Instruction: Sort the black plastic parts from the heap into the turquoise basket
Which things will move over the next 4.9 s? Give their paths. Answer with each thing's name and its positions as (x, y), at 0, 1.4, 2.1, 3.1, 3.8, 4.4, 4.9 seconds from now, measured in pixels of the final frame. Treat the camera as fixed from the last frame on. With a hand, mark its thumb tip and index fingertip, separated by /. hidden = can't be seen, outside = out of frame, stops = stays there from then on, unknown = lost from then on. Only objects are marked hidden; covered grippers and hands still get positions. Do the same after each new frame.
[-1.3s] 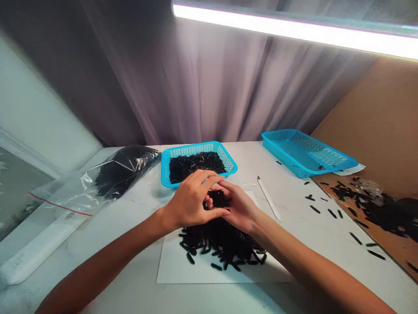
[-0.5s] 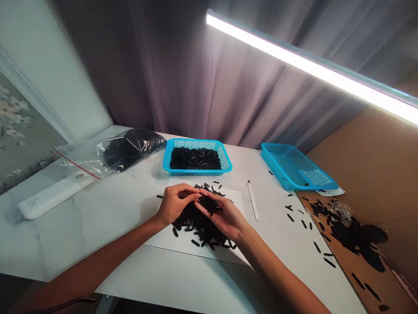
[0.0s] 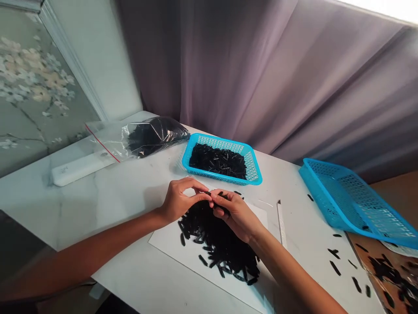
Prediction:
handful of black plastic parts: (221, 207) (232, 201) (235, 201) (219, 196) (215, 199) (225, 191) (233, 187)
small black plastic part: (210, 194) (214, 196) (215, 197) hidden hidden (206, 189) (209, 185)
left hand: (211, 196)/(209, 192) (213, 199)/(212, 197) (211, 200)/(213, 198) (214, 202)/(214, 190) (204, 193)/(206, 195) (204, 189)/(206, 189) (206, 186)/(207, 185)
right hand: (211, 194)/(212, 201) (218, 192)/(218, 201) (218, 195)/(219, 201) (214, 175)/(202, 186) (206, 182)/(196, 188) (209, 185)/(211, 194) (217, 180)/(215, 182)

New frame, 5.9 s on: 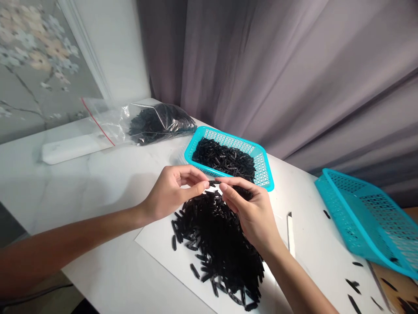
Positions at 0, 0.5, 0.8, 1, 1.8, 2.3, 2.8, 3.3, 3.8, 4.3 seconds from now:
handful of black plastic parts: (242, 193) (243, 191) (265, 169) (256, 182) (249, 196) (252, 189) (230, 198) (221, 203) (232, 193) (237, 191)
left hand: (209, 184)/(208, 185) (211, 187)/(211, 187) (214, 186)/(212, 187) (212, 185)/(211, 186) (211, 191)/(211, 188) (213, 191)/(211, 184) (216, 201)/(221, 185) (209, 195)/(214, 194) (211, 186)/(214, 194) (211, 184)/(213, 184)
right hand: (220, 183)/(215, 181) (221, 184)/(218, 184) (251, 161)/(249, 156) (232, 174)/(229, 169) (221, 189)/(218, 190) (230, 178)/(227, 179) (232, 164)/(208, 189) (219, 173)/(199, 196) (210, 187)/(210, 187) (216, 183)/(213, 182)

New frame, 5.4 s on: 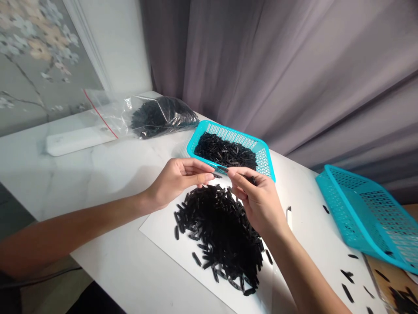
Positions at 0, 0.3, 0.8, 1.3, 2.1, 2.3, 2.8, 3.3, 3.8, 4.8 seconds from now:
handful of black plastic parts: (250, 181) (251, 189) (246, 187) (242, 184) (267, 185) (270, 185) (273, 186) (271, 189) (253, 179) (264, 165)
right hand: (228, 170)/(227, 174) (228, 179)/(225, 179) (234, 185)/(223, 182) (220, 178)/(227, 193) (236, 173)/(238, 172) (239, 173)/(242, 174) (241, 175)/(242, 173) (236, 179)/(238, 176) (228, 173)/(227, 167) (245, 155)/(244, 152)

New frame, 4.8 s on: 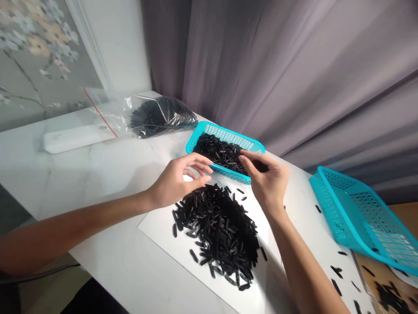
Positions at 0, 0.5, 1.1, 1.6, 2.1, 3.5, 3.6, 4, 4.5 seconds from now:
heap of black plastic parts: (217, 230) (217, 230) (218, 228) (221, 230) (223, 233) (222, 226) (223, 231) (222, 235) (230, 237)
handful of black plastic parts: (259, 166) (223, 213) hidden hidden hidden hidden hidden hidden hidden
left hand: (212, 180)/(213, 167) (166, 182)/(169, 182) (197, 223)/(211, 179) (178, 242)/(216, 184) (165, 241)/(211, 183) (177, 241)/(221, 188) (187, 251)/(232, 194) (191, 257)/(238, 196) (203, 277)/(235, 203)
right hand: (241, 156)/(241, 153) (210, 213)/(207, 205) (239, 208)/(230, 189) (255, 233)/(250, 205) (245, 252)/(251, 208) (222, 300)/(247, 218) (215, 285)/(242, 209) (212, 277)/(238, 203) (243, 217)/(240, 185)

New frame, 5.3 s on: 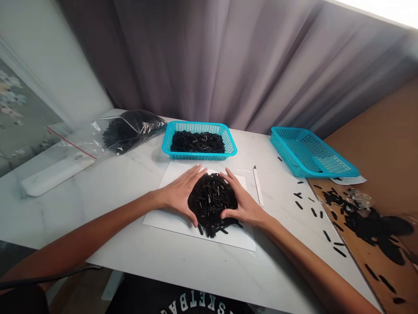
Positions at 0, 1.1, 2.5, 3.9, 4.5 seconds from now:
heap of black plastic parts: (213, 202) (204, 210) (206, 205) stops
handful of black plastic parts: hidden (204, 195) (202, 173) stops
left hand: (195, 229)/(208, 170) (197, 186)/(204, 168) (192, 169)/(190, 170) (184, 158)/(184, 161) (184, 178)/(191, 181)
right hand: (218, 218)/(220, 172) (200, 203)/(197, 189) (191, 178)/(192, 177) stops

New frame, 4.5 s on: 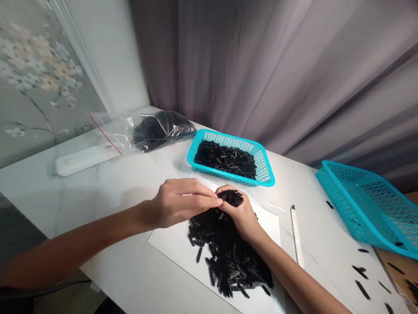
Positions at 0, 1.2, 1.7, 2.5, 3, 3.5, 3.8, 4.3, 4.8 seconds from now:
left hand: (211, 206)/(219, 214) (244, 161)/(237, 145) (243, 164)/(237, 148) (247, 168)/(240, 152) (243, 165)/(245, 153) (223, 191)/(221, 187) (216, 187)/(220, 192) (228, 183)/(225, 178) (218, 174)/(214, 173)

